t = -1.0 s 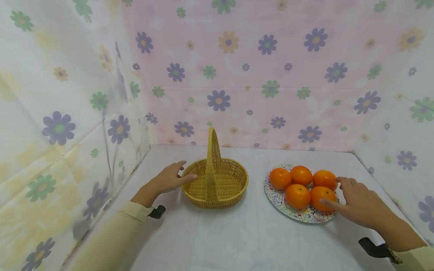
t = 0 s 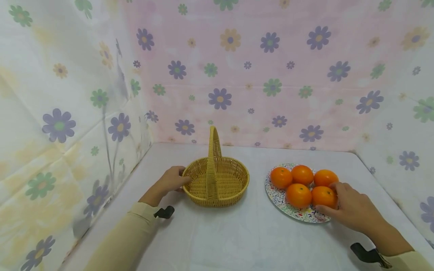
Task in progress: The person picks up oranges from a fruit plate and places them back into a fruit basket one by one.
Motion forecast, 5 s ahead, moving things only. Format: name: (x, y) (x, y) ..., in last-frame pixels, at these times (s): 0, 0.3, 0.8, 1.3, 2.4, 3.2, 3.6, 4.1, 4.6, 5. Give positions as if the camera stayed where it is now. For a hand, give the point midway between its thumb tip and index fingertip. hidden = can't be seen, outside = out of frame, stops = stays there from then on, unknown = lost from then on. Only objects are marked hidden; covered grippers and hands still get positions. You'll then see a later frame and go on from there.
orange: (324, 198) (325, 198) (323, 188) (316, 177) (265, 154) (238, 167) (231, 174) (226, 180) (225, 185) (222, 185)
right hand: (319, 199) (320, 199) (318, 186) (310, 177) (262, 154) (235, 167) (227, 174) (222, 180) (221, 185) (218, 185)

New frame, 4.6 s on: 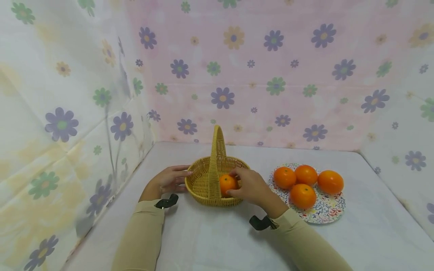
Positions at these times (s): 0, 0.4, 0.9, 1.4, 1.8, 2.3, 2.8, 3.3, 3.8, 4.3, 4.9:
right hand: (224, 185) (221, 185) (220, 185) (220, 184) (221, 184) (225, 178) (241, 170) (255, 164) (267, 162) (273, 164) (275, 170)

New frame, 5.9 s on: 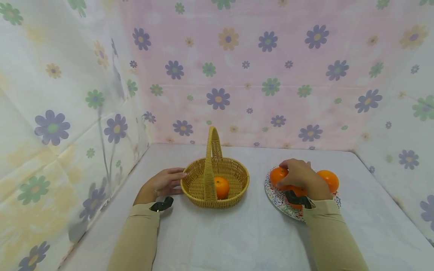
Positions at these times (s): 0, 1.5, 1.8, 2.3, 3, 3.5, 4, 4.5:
orange: (280, 178) (276, 169) (274, 168) (270, 167) (262, 166) (255, 167) (246, 170) (239, 173)
right hand: (273, 176) (269, 168) (266, 166) (262, 163) (255, 162) (247, 164) (238, 169) (233, 172)

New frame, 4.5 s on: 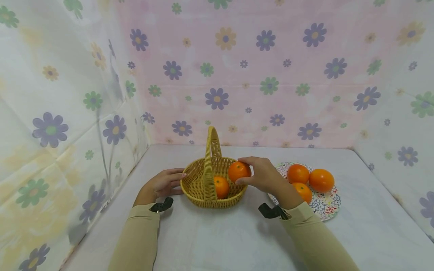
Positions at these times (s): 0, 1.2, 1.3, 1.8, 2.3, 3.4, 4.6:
orange: (239, 172) (234, 179) (234, 179) (232, 181) (230, 184) stops
right hand: (232, 171) (227, 179) (227, 179) (225, 181) (223, 183) (223, 184) (228, 179)

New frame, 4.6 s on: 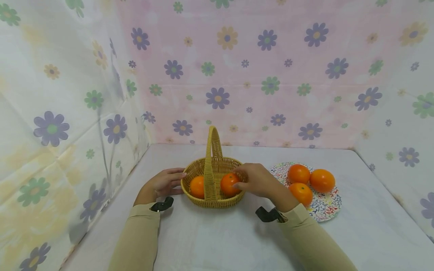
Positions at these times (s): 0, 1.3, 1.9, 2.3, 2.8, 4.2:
right hand: (229, 179) (266, 179) (287, 182) (292, 187) (292, 192) (291, 187)

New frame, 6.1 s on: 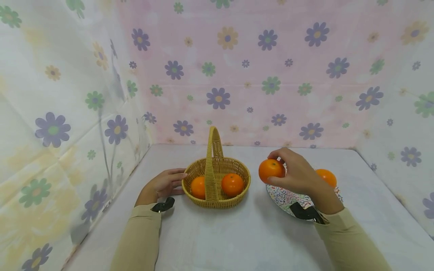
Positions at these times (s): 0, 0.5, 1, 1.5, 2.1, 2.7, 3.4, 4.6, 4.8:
orange: (271, 172) (259, 173) (252, 173) (249, 172) (245, 172) (241, 175) (236, 178) (237, 174) (237, 173)
right hand: (264, 170) (251, 171) (244, 171) (241, 171) (236, 171) (232, 175) (229, 178) (230, 172) (230, 172)

